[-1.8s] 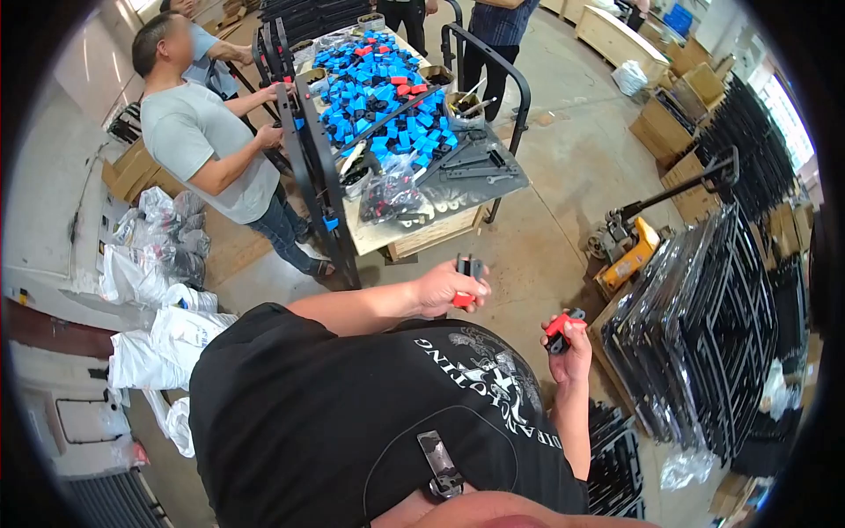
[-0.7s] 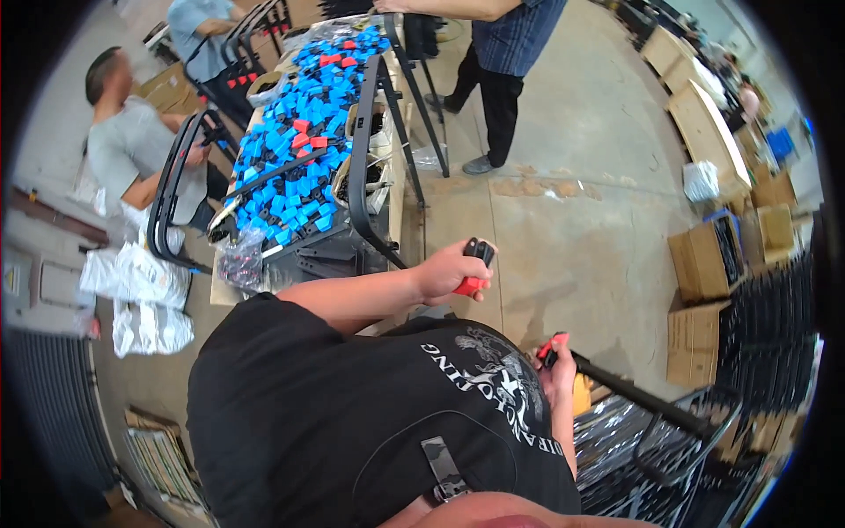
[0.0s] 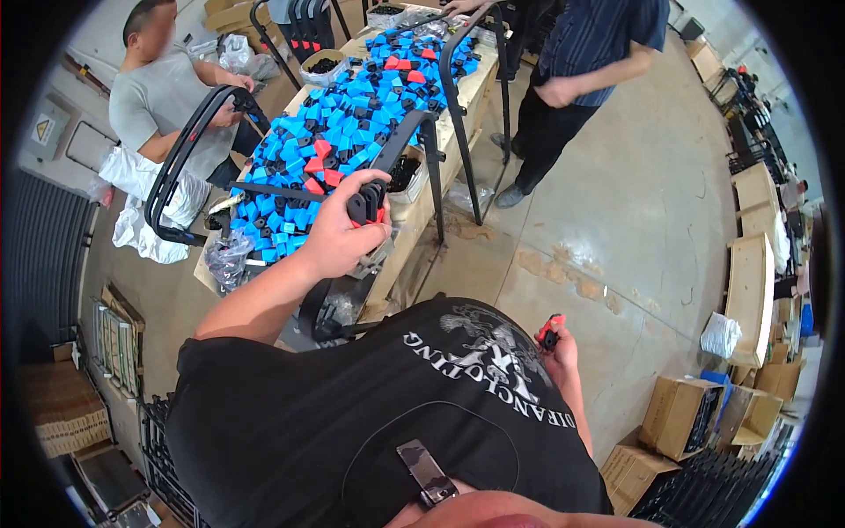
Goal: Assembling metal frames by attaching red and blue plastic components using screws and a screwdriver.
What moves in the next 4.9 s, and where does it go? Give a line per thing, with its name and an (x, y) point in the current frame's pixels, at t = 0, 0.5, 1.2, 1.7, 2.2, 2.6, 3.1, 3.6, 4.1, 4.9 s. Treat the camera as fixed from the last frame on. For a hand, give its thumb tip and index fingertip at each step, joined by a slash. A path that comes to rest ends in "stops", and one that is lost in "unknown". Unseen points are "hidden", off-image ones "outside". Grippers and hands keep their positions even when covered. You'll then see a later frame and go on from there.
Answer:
small bunch of red and black plastic latches: (549, 331) (527, 172) (468, 93) (427, 51) (426, 58) (426, 58) (426, 58) (426, 58) (426, 58) hidden
bunch of red and black plastic latches: (368, 206) (348, 214) (434, 260) (433, 263) (420, 241) (442, 120) (498, 117) (420, 51) (423, 66) (423, 66)
left hand: (386, 232)/(391, 182) (378, 215)/(350, 178) (453, 219)/(403, 229) (450, 224)/(406, 233) (439, 204)/(397, 212) (470, 111)/(433, 98) (480, 130)/(454, 119) (459, 192)/(446, 191) (448, 224)/(431, 227) (388, 284)/(372, 282)
right hand: (555, 323)/(549, 327) (523, 164)/(523, 171) (435, 72)/(438, 80) (413, 59)/(417, 61) (434, 76)/(435, 68) (494, 121)/(466, 107) (495, 108)/(481, 115) (415, 62)/(416, 41) (425, 63)/(433, 47) (448, 186)/(445, 179)

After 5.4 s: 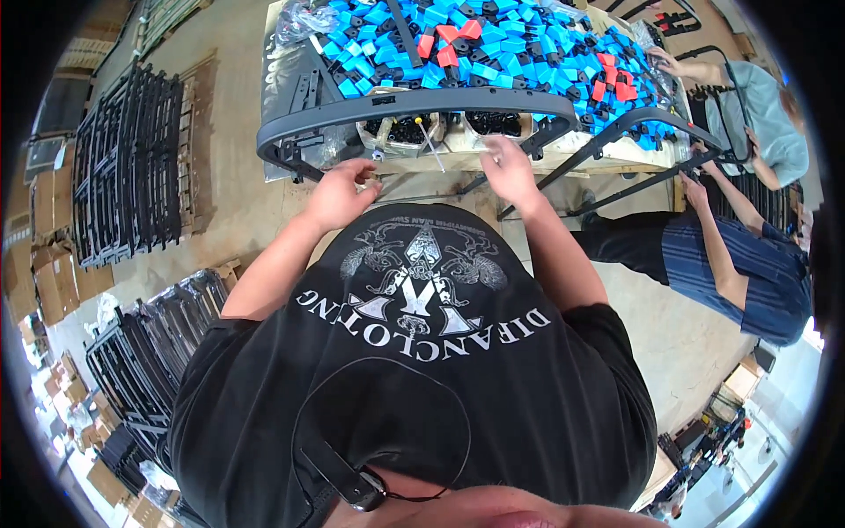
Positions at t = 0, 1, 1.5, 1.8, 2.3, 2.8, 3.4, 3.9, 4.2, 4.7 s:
handful of black screws: hidden hidden hidden (496, 127) (495, 187) (496, 217) (494, 213) (503, 236) (511, 239) (503, 230)
left hand: (377, 187)/(369, 167) (369, 235)/(357, 225) (355, 233)/(343, 221) (356, 217)/(347, 204) (388, 140)/(379, 132) (401, 128)/(399, 125) (395, 137)/(393, 120) (396, 135)/(394, 120) (391, 126)/(391, 107) (396, 120)/(395, 116)
right hand: (484, 155)/(487, 143) (477, 113)/(476, 98) (488, 105)/(487, 95) (499, 98)/(497, 109) (500, 173)/(504, 192) (505, 202)/(505, 213) (501, 191)/(491, 200) (507, 215)/(501, 223) (514, 217)/(509, 226) (504, 211)/(498, 205)

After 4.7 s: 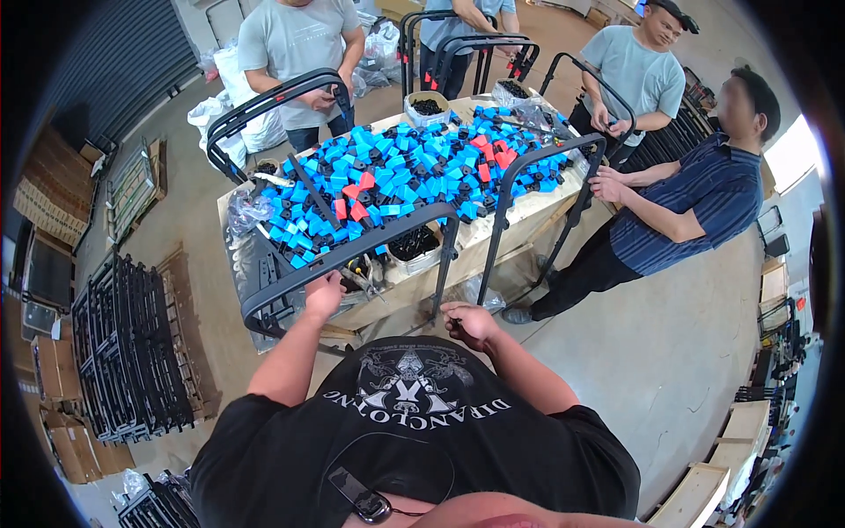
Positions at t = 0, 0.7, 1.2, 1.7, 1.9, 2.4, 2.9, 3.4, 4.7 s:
handful of black screws: (456, 325) (409, 318) (398, 330) (412, 319) (434, 305) (483, 298) (482, 278) (466, 268) hidden
red and black plastic latch: (359, 213) (359, 213) (359, 213) (359, 213) (359, 213) (351, 212) (430, 272) (456, 277) (453, 265)
left hand: (339, 278)/(338, 275) (412, 328)/(414, 308) (396, 340)/(392, 328) (401, 314)/(395, 310) (412, 300)/(410, 287) (360, 213)/(343, 219) (419, 273)/(426, 273) (465, 286)/(451, 282) (456, 270)/(452, 268)
right hand: (448, 310)/(442, 308) (410, 287)/(391, 296) (399, 310)/(384, 319) (406, 299)/(399, 311) (426, 289)/(423, 300) (479, 287)/(479, 301) (479, 270)/(480, 281) (460, 254)/(457, 264) (454, 246)/(455, 256)

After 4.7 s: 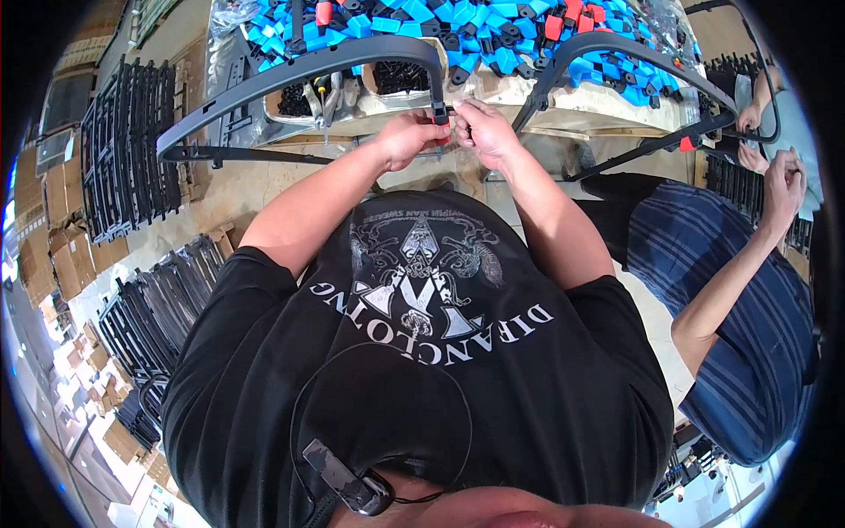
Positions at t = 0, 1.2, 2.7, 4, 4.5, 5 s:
handful of black screws: hidden (453, 138) (438, 148) hidden hidden hidden
left hand: (448, 130)/(448, 125) (428, 134)/(426, 121) (438, 161)/(444, 140) (426, 106)/(428, 111) (425, 97)/(425, 116) (422, 106)/(420, 104)
right hand: (458, 101)/(455, 112) (481, 96)/(435, 125) (470, 106)/(419, 122) (444, 112)/(453, 111) stops

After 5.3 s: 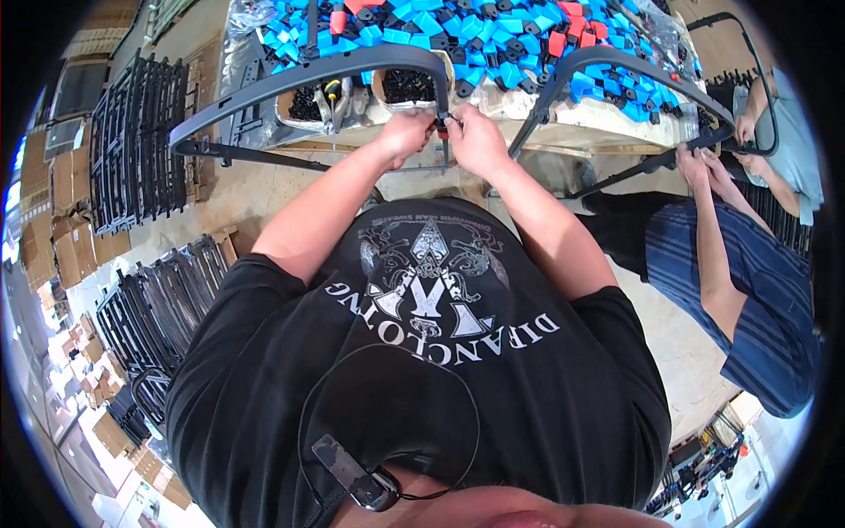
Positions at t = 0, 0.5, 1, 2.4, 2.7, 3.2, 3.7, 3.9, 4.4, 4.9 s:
red and black plastic latch: (442, 129) (444, 131) (446, 131) (462, 125) stops
red and black plastic latch: (337, 22) (337, 22) (337, 22) (314, 176) (276, 192) (258, 170) (254, 167) (251, 169) stops
left hand: (432, 117)/(432, 130) (432, 117)/(435, 134) (430, 100)/(427, 95) (280, 199)/(281, 176) (245, 206)/(250, 192) (230, 163)/(234, 163) (229, 151)/(237, 155) (232, 150)/(236, 156) (235, 172)/(238, 157) (239, 176)/(242, 156)
right hand: (448, 122)/(460, 123) (451, 123)/(461, 123) (454, 127)/(464, 127) (310, 155)/(286, 163) (267, 170)/(251, 186) (243, 180)/(255, 176) (240, 173)/(251, 163) (240, 172)/(249, 166) (245, 170)/(249, 165) (245, 167)/(248, 164)

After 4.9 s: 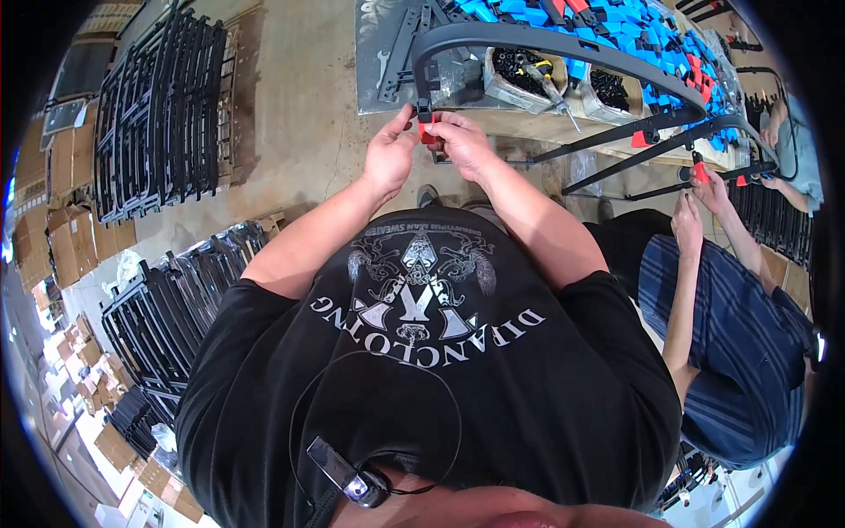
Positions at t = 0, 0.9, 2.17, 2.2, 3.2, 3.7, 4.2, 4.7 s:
left hand: (419, 133)/(411, 110) (444, 147)/(445, 132) (419, 109)/(411, 116) stops
right hand: (428, 125)/(423, 122) (469, 116)/(448, 120) (437, 109)/(433, 101) (436, 108)/(432, 102) (433, 96)/(428, 111) (432, 95)/(432, 107) (435, 98)/(431, 110) (513, 79)/(534, 71)

